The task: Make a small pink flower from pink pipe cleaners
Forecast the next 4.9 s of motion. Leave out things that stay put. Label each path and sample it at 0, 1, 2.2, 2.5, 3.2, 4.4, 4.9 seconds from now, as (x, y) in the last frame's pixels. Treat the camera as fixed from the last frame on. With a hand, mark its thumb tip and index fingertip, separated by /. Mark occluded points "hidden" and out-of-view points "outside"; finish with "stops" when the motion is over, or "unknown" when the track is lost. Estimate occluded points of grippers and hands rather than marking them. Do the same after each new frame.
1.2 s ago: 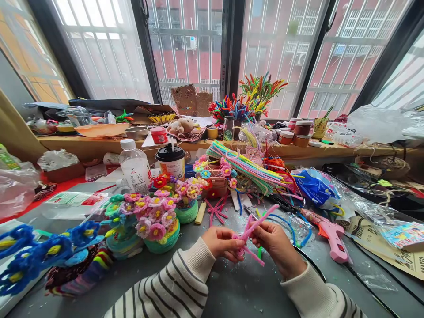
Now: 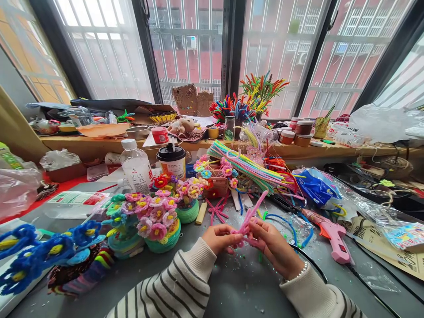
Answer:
left hand: (243, 236)/(237, 238) (242, 234)/(239, 232) (241, 230)/(233, 229) (240, 230)/(234, 228) (239, 229)/(235, 228) (239, 232)/(232, 226) (239, 233)/(227, 226)
right hand: (249, 224)/(247, 227) (255, 225)/(256, 227) (247, 230)/(249, 223) (248, 230)/(249, 222) (249, 237)/(242, 232) (253, 234)/(244, 227) (250, 238)/(241, 233)

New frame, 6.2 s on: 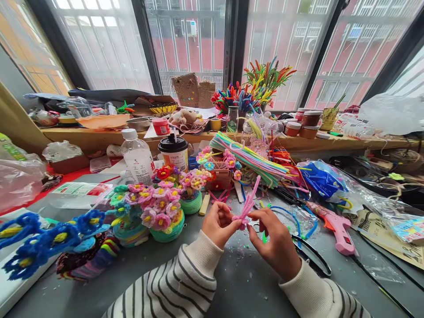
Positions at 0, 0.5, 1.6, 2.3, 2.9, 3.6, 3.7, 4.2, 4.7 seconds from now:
pink pipe cleaner flower: (242, 220) (243, 222) (245, 224) (244, 223) (249, 226) (241, 220) stops
left hand: (244, 221)/(228, 213) (245, 225)/(235, 219) (244, 223)/(225, 220) (244, 223)/(224, 220) (248, 228)/(233, 220) (243, 220)/(240, 216) (242, 219)/(239, 216) (245, 223)/(242, 221) (242, 220)/(237, 219)
right hand: (252, 228)/(248, 220) (251, 227)/(246, 228) (249, 222)/(243, 222) (249, 221)/(244, 223) (254, 217)/(250, 216) (251, 222)/(248, 220) (250, 222)/(246, 221) (255, 220)/(254, 225) (256, 215)/(249, 218)

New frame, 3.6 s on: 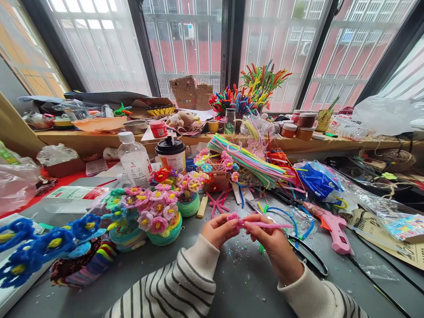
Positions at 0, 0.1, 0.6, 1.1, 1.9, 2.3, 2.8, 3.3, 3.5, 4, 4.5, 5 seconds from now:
left hand: (240, 222)/(237, 218) (239, 221)/(236, 218) (242, 225)/(239, 223) (239, 222)/(234, 221) (240, 226)/(230, 218) (244, 229)/(230, 220) (239, 223)/(227, 217) (239, 222)/(227, 216) (239, 220)/(227, 216) (240, 224)/(228, 218) (238, 225)/(226, 218) (240, 224)/(223, 218)
right hand: (248, 224)/(245, 222) (247, 224)/(244, 223) (252, 222)/(251, 227) (253, 216)/(246, 220) (255, 218)/(249, 222) (249, 219)/(252, 222) (251, 224)/(248, 217) (251, 228)/(241, 224) (251, 230)/(243, 226) (250, 230)/(241, 228) (251, 227)/(242, 224) (247, 230)/(241, 227)

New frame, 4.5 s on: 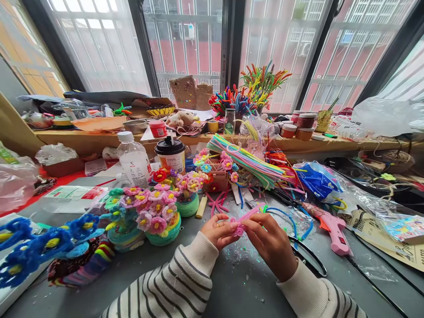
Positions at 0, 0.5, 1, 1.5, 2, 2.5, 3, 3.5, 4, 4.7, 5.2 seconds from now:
pink pipe cleaner flower: (239, 226) (238, 227) (238, 224) (232, 217) (236, 221) (243, 225) (240, 225) (243, 228) (242, 227) (240, 226) (242, 223)
left hand: (237, 225)/(225, 218) (239, 224)/(222, 219) (236, 229)/(236, 231) (232, 220)/(221, 218) (239, 223)/(227, 219) (239, 238)/(240, 250) (243, 226)/(221, 221) (243, 230)/(223, 223) (242, 227)/(225, 222) (245, 230)/(225, 219) (244, 228)/(227, 218)
right hand: (250, 228)/(241, 224) (246, 230)/(240, 228) (244, 229)/(245, 235) (243, 229)/(239, 228) (246, 232)/(239, 226) (244, 227)/(248, 237) (246, 226)/(247, 228) (248, 225)/(245, 231) (252, 217)/(251, 223) (254, 217)/(247, 220) (253, 219)/(256, 218)

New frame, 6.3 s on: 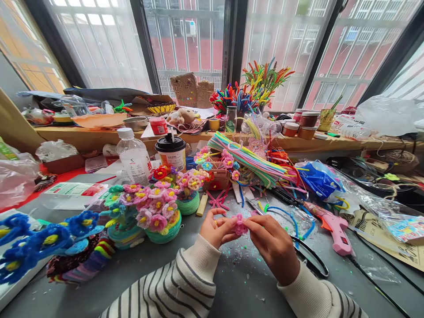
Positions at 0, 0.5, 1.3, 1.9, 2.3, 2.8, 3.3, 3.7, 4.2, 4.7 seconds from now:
pink pipe cleaner flower: (240, 224) (237, 216) (230, 210) (232, 214) (229, 211) (229, 214) stops
small silver scissors: (251, 227) (251, 227) (247, 235) (253, 225) (259, 213) (262, 213) (242, 232) (245, 230) stops
left hand: (239, 218)/(223, 212) (236, 214)/(220, 211) (229, 213)/(216, 207) (230, 212)/(215, 206) (226, 212)/(212, 206) (228, 221)/(216, 216) (229, 225)/(221, 219) (229, 223)/(220, 217) stops
right hand: (254, 230)/(241, 223) (261, 218)/(256, 213) (260, 235)/(257, 233) (260, 233)/(258, 238) (262, 219)/(263, 223) (256, 222)/(261, 235) (238, 249)/(254, 242) (244, 241)/(257, 246) (243, 241)/(257, 247) (244, 238)/(256, 250)

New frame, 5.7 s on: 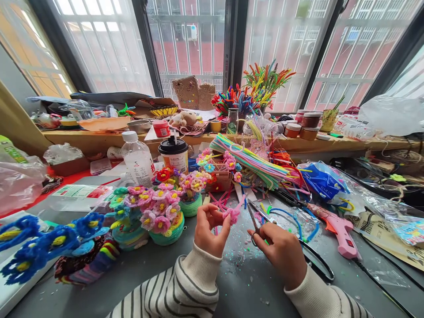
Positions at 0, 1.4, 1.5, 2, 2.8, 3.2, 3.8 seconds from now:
pink pipe cleaner flower: (232, 215) (243, 228) stops
small silver scissors: (254, 223) hidden hidden hidden (250, 232) hidden hidden
left hand: (230, 217)/(217, 211) (242, 221)/(230, 217) (241, 221)/(229, 217) (244, 226)/(230, 217) (243, 223)/(230, 216) (245, 226)/(231, 218) (244, 227)/(231, 217)
right hand: (252, 232)/(261, 245) (258, 233)/(249, 230) (258, 234)/(247, 231) (255, 237)/(246, 233) (256, 233)/(251, 226) (258, 233)/(249, 228) (253, 231)/(248, 230)

